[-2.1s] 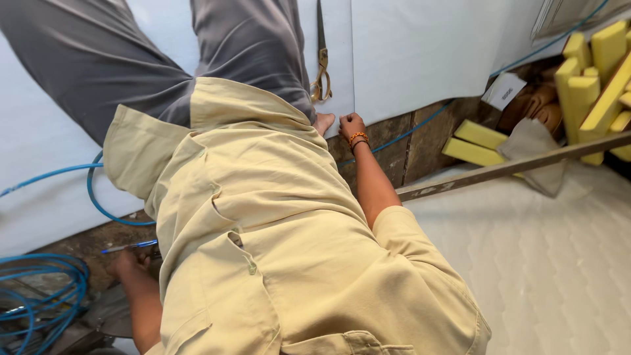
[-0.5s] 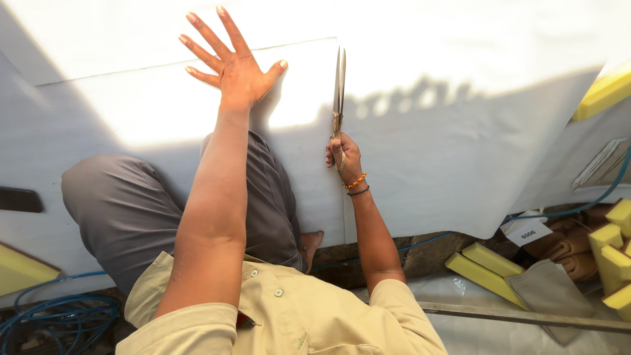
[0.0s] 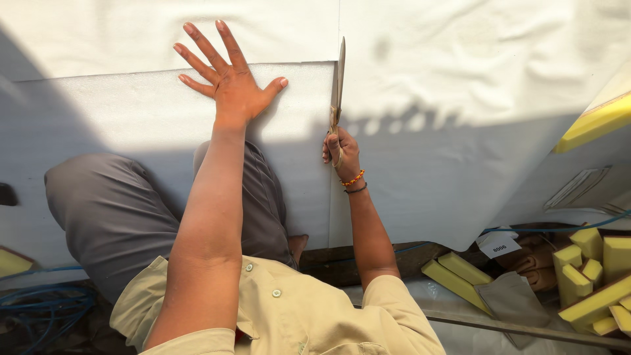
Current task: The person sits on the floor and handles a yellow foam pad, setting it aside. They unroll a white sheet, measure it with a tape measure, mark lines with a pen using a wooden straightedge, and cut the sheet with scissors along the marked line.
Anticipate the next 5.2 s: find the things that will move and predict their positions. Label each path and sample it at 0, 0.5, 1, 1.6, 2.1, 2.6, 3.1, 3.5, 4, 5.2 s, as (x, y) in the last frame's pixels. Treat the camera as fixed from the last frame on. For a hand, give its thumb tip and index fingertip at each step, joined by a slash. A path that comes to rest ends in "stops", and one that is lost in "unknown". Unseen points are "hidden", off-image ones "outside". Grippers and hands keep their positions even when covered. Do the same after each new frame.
gold-handled scissors: (335, 106) (340, 93) (339, 89) (339, 63) (338, 41) (337, 2) outside outside outside outside
left hand: (284, 81)/(218, 19) (287, 80)/(219, 17) (287, 81)/(218, 19) (289, 80)/(217, 16) (290, 78)/(215, 12) (289, 75)/(214, 9) (289, 74)/(214, 4) (292, 73)/(216, 1) (293, 71)/outside (292, 69)/(221, 5)
right hand: (330, 131)/(324, 140) (332, 119)/(330, 132) (331, 112)/(329, 127) (331, 85)/(329, 106) (328, 59)/(329, 87) (329, 18)/(328, 54) outside/(329, 23) outside outside outside

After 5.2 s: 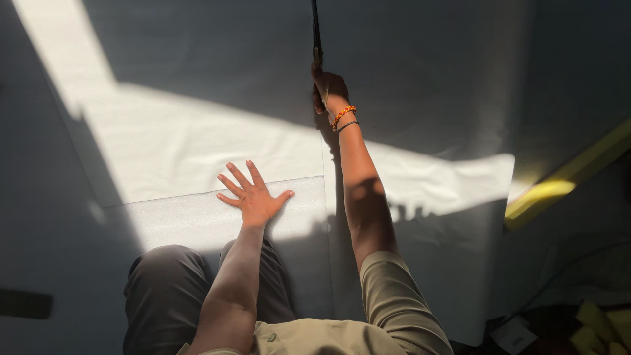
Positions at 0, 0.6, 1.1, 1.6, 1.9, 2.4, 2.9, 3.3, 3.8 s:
gold-handled scissors: (317, 51) (317, 35) (318, 27) (339, 10) (357, 2) (362, 1) outside outside outside
left hand: (294, 193)/(247, 159) (295, 192)/(247, 158) (291, 184)/(253, 153) (320, 73)/(283, 51) (319, 89)/(283, 73) (321, 85)/(283, 61) (326, 102)/(289, 85) (327, 95)/(290, 72) (328, 94)/(292, 69)
right hand: (307, 45)/(313, 88) (303, 31)/(315, 69) (304, 29)/(309, 67) (339, 20)/(347, 43) (365, 16)/(387, 23) (386, 9)/(401, 3) (391, 10)/outside (369, 4)/outside (368, 3)/outside

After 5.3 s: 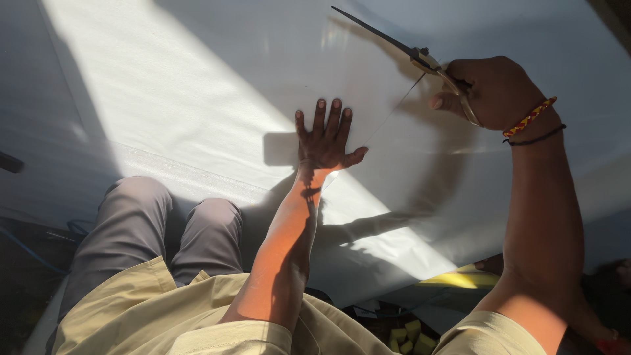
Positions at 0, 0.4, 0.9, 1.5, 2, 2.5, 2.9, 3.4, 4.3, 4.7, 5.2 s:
gold-handled scissors: (418, 56) (416, 52) (392, 30) (376, 15) outside outside outside outside outside outside outside
left hand: (363, 149)/(347, 110) (365, 146)/(349, 108) (368, 147)/(352, 109) (373, 145)/(359, 106) (374, 140)/(360, 104) (376, 138)/(364, 101) (378, 137)/(368, 99) (385, 132)/(374, 94) (388, 129)/(379, 86) stops
right hand: (429, 105)/(453, 88) (426, 95)/(447, 83) (400, 79)/(428, 65) (385, 68)/(417, 51) (370, 45)/(401, 31) (337, 13)/(375, 9) (338, 13)/(379, 1) outside outside outside outside

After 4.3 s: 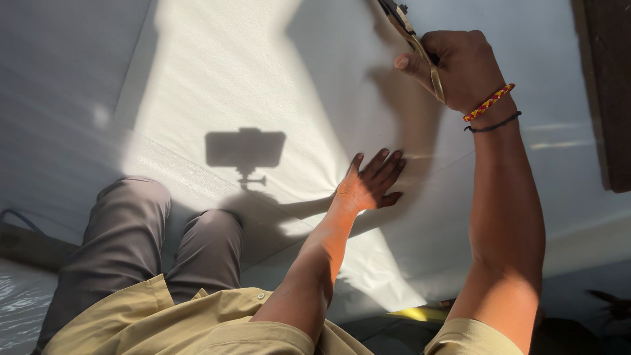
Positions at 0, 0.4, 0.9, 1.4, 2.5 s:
gold-handled scissors: (401, 20) outside outside outside hidden
left hand: (400, 194)/(402, 159) (400, 195)/(404, 159) (398, 195)/(404, 162) (402, 192)/(409, 158) (369, 213)/(389, 166)
right hand: (393, 63)/(428, 71) (378, 34)/(413, 45) (365, 22)/(415, 36) outside/(385, 12) unknown

